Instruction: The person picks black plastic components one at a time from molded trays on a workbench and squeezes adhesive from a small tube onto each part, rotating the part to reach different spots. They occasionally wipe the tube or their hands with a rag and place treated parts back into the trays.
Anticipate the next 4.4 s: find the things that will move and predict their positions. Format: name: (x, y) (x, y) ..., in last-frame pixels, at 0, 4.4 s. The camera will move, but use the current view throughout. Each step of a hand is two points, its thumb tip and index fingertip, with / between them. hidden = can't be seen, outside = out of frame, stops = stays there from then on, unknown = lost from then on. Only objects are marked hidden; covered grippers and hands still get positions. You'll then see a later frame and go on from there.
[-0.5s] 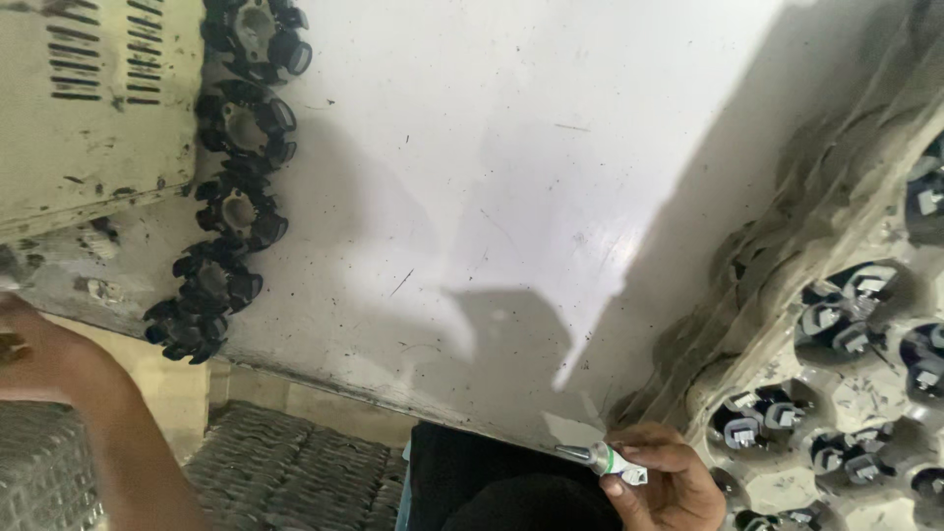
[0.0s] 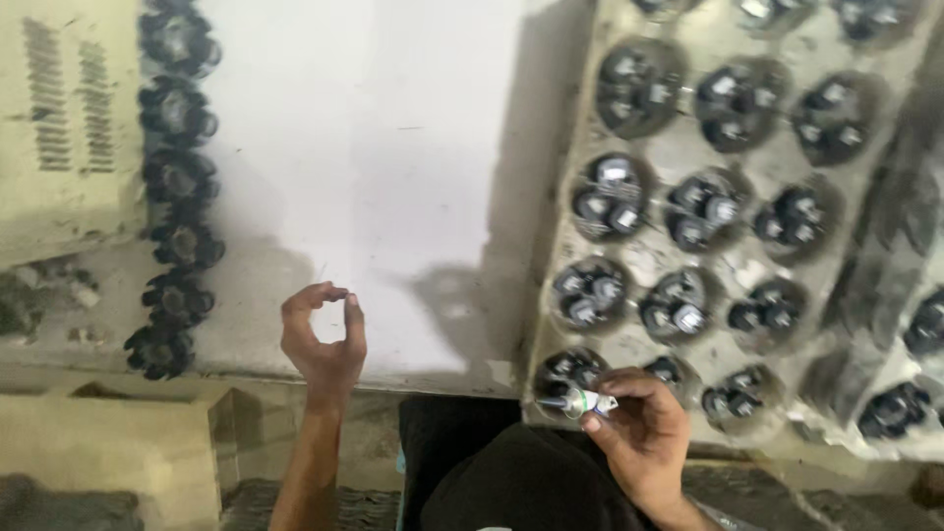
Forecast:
small white adhesive tube with nozzle: (581, 401) outside
left hand: (349, 299)/(327, 289) outside
right hand: (588, 421)/(610, 393) outside

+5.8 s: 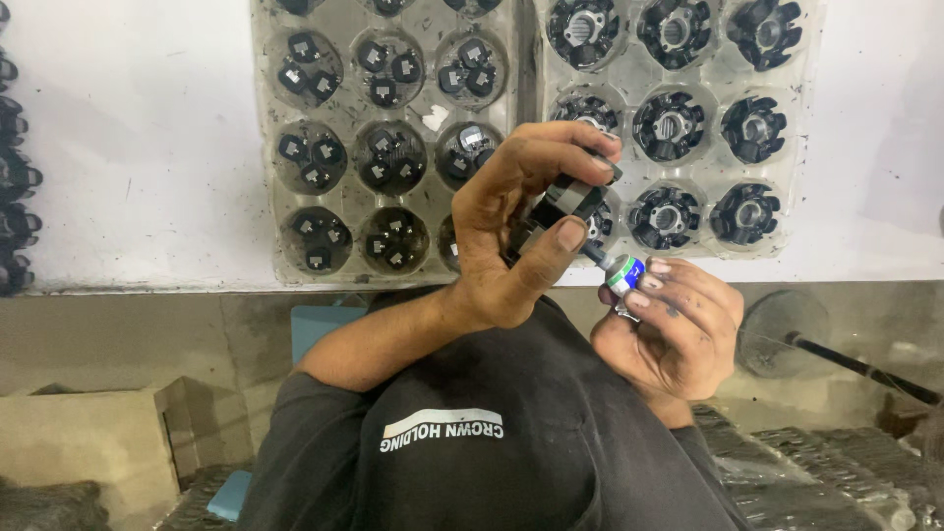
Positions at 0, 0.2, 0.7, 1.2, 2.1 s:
small white adhesive tube with nozzle: (622, 271) (623, 268) (624, 258) (622, 243) (688, 237)
black round stator component with metal center: (562, 207) (559, 196) (529, 189) (534, 186) (518, 27)
left hand: (577, 224)/(588, 182) (569, 215)/(579, 170) (475, 179)/(514, 145) (471, 161)/(526, 135) outside/(496, 3)
right hand: (623, 290)/(639, 296) (625, 287)/(640, 293) (619, 269)/(644, 286) (621, 258)/(645, 271) (677, 247)/(721, 239)

